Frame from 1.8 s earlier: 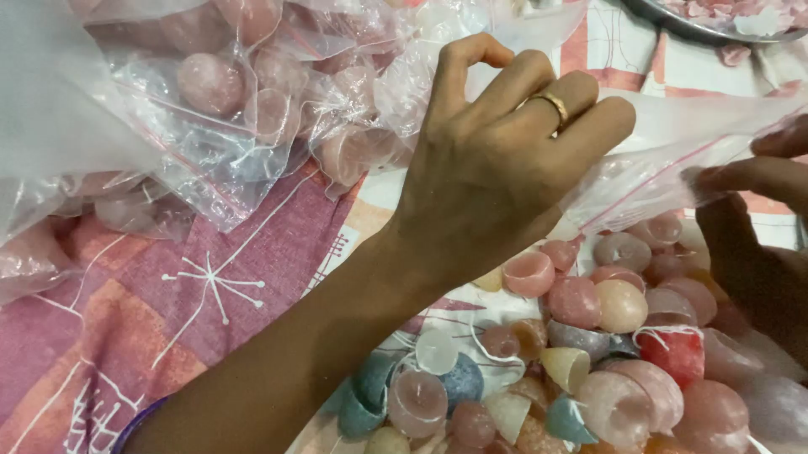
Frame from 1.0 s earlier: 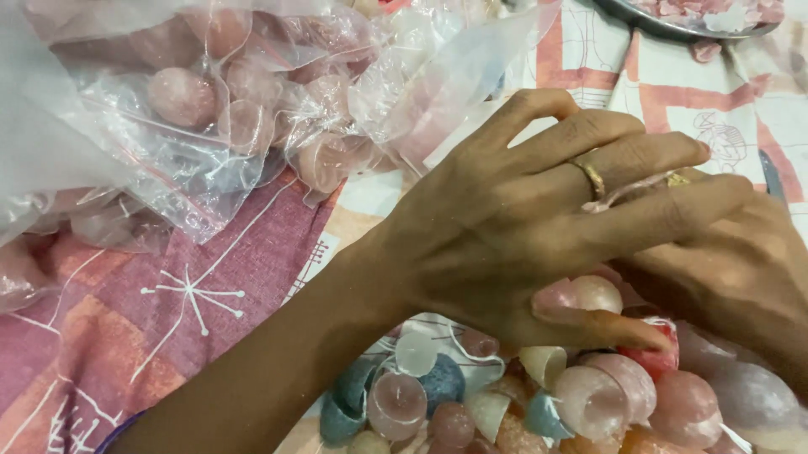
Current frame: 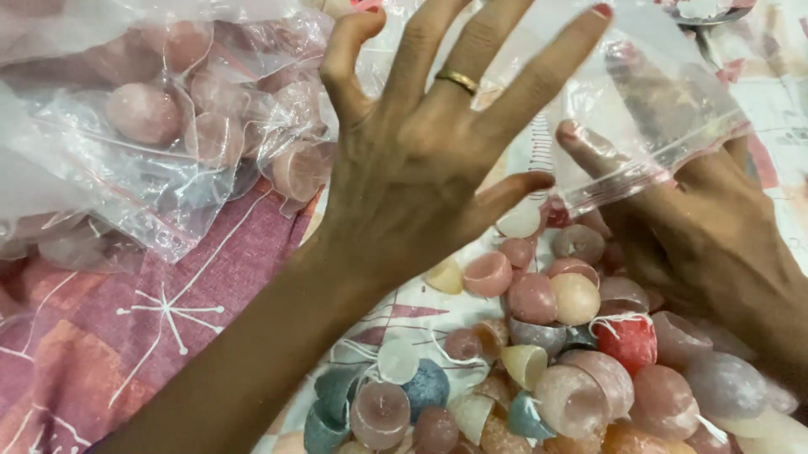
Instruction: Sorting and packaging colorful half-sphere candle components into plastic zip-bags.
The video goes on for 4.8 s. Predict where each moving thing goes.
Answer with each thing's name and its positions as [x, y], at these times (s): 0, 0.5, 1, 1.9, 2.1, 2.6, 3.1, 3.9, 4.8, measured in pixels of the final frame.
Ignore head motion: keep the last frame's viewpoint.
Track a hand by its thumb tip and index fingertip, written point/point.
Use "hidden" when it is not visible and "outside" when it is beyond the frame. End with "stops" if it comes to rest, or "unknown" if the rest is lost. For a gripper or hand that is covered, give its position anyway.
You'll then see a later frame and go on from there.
clear zip bag with red seal line: [606, 107] [594, 125] [589, 151] [572, 254] [579, 254] [577, 251] [587, 265] [534, 226] [523, 205]
left hand: [547, 178]/[588, 30] [465, 86]/[491, 80] [618, 270]/[679, 138] [562, 351]/[665, 160] [564, 368]/[652, 185] [572, 368]/[653, 177] [595, 339]/[683, 190] [576, 332]/[614, 129] [565, 323]/[583, 118]
right hand: [600, 216]/[573, 143] [627, 220]/[615, 182] [595, 252]/[578, 206] [581, 304]/[545, 289] [581, 306]/[551, 288] [587, 308]/[558, 287] [567, 305]/[552, 279] [646, 169]/[619, 154] [635, 244]/[590, 206]

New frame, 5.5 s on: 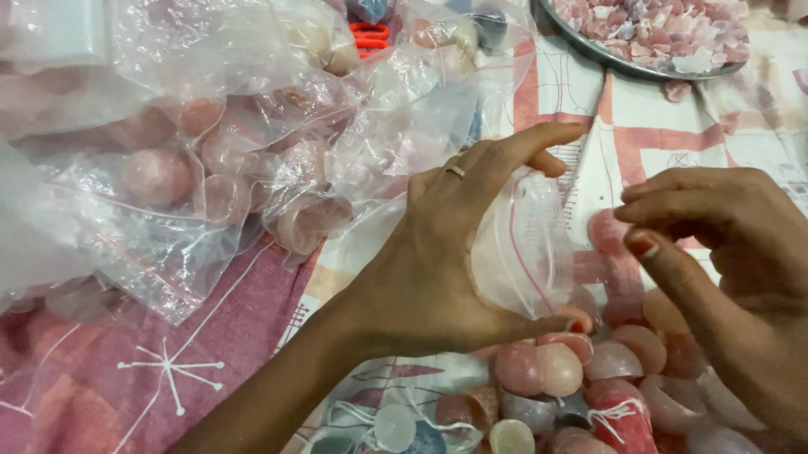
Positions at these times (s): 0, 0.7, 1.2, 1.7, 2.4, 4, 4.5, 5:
clear zip bag with red seal line: [520, 246] [500, 209] [521, 233] [506, 208] [490, 203] [501, 223] [507, 230] [405, 194]
dusty pink half-sphere candle shell: hidden hidden hidden [453, 336] [459, 329] [705, 198] [486, 265] [423, 248]
left hand: [583, 346]/[561, 145] [557, 311]/[512, 109] [571, 340]/[559, 122] [577, 301]/[529, 104] [537, 284]/[502, 100] [561, 321]/[521, 109] [533, 304]/[525, 118] [372, 114]/[384, 8]
right hand: [629, 253]/[623, 219] [510, 352]/[508, 321] [603, 256]/[607, 187] outside/[515, 446] [525, 380]/[495, 329] [695, 322]/[607, 115] [622, 164]/[582, 111] [748, 145]/[733, 103]

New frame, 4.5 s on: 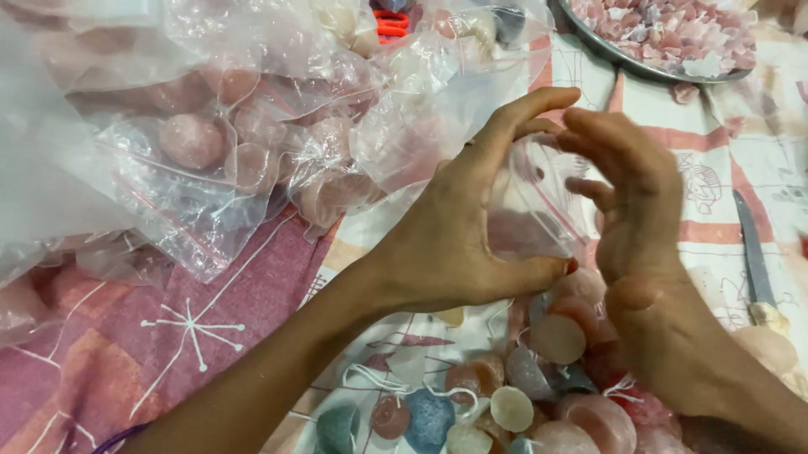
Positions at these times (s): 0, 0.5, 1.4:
clear zip bag with red seal line: [533, 208] [439, 172] [397, 149]
dusty pink half-sphere candle shell: [518, 235] [454, 223] [431, 264]
left hand: [553, 279]/[557, 104] [422, 94]/[427, 0] [399, 76]/[460, 19]
right hand: [641, 151]/[600, 107] [755, 139]/[742, 102] [713, 156]/[688, 159]

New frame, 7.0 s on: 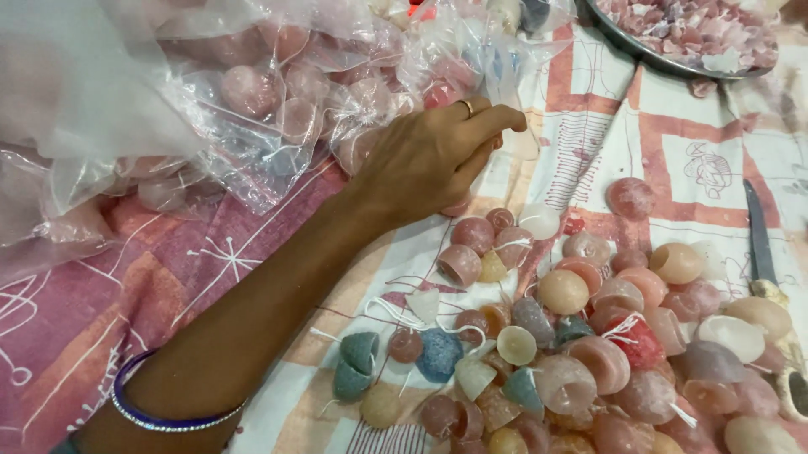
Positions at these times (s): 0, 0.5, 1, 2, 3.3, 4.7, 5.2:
clear zip bag with red seal line: [499, 113] [473, 72] hidden hidden hidden hidden hidden
frosted plain plastic bag: hidden hidden [563, 113] [556, 119] [504, 114] [511, 105] [568, 118]
left hand: [495, 143]/[515, 122] [503, 143]/[519, 111] [485, 82]/[474, 122] [484, 84]/[460, 99] [565, 197]/[561, 172] [556, 196]/[563, 161] [581, 200]/[612, 187]

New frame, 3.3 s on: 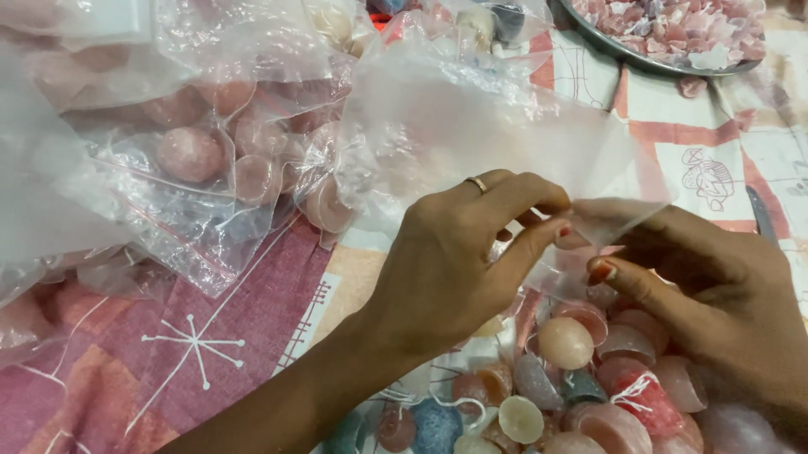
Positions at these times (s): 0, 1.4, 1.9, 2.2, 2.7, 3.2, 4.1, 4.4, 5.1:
frosted plain plastic bag: [486, 139] [493, 129] [557, 139] [524, 121] [488, 162] [515, 224] [538, 210] [489, 177] [478, 163]
left hand: [562, 234]/[554, 207] [552, 233]/[556, 196] [581, 242]/[616, 232] [575, 235]/[620, 223] [629, 324]/[669, 260] [554, 317]/[671, 213] [522, 309]/[582, 113] [485, 273]/[534, 87] [474, 270]/[517, 92]
right hand: [611, 271]/[587, 220] [596, 270]/[581, 215] [610, 313]/[602, 290] [610, 311]/[607, 269] [605, 321]/[592, 287] [559, 319]/[533, 298] [613, 258]/[624, 217] [573, 274]/[553, 222] [502, 286]/[492, 255]

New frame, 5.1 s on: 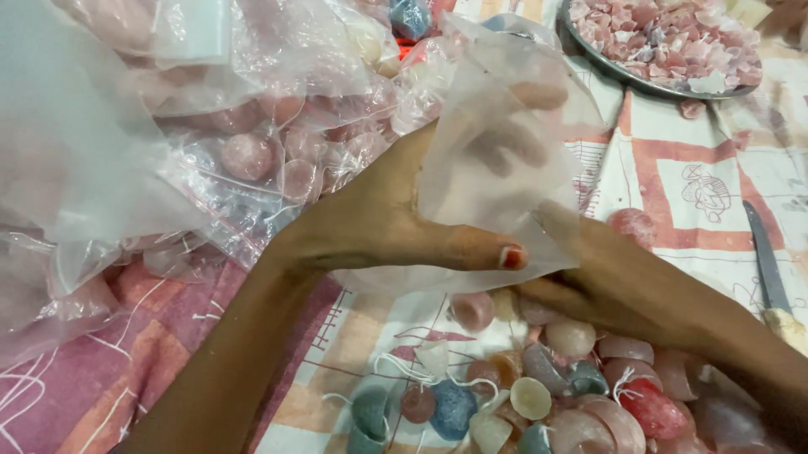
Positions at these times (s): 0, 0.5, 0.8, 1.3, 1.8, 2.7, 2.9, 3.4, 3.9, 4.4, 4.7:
frosted plain plastic bag: [499, 177] [502, 175] [506, 183] [505, 186] [515, 198] [554, 257] [552, 252] [554, 256] [578, 256] [569, 263] [546, 281]
pink half-sphere candle shell: hidden hidden hidden hidden hidden hidden hidden [630, 234] [639, 228] [650, 220] [663, 214]
mauve half-sphere candle shell with wick: hidden hidden hidden hidden hidden [660, 202] [637, 254] [697, 260] [709, 280] [721, 301] [734, 294]
left hand: [496, 268]/[533, 116] [516, 272]/[540, 117] [514, 273]/[541, 118] [525, 278]/[550, 120] [518, 291]/[552, 133] [561, 347]/[586, 160] [557, 339]/[581, 166] [550, 317]/[572, 174] [615, 327]/[661, 255] [592, 287]/[618, 243] [571, 263]/[582, 242]
right hand: [518, 290]/[508, 262] [520, 303]/[516, 261] [549, 262]/[533, 229] [489, 321]/[490, 278] [537, 272]/[530, 225] [673, 209]/[647, 196] [594, 297]/[593, 230] [668, 253]/[638, 198] [642, 269]/[613, 219] [691, 228]/[655, 202] [708, 214]/[662, 184]

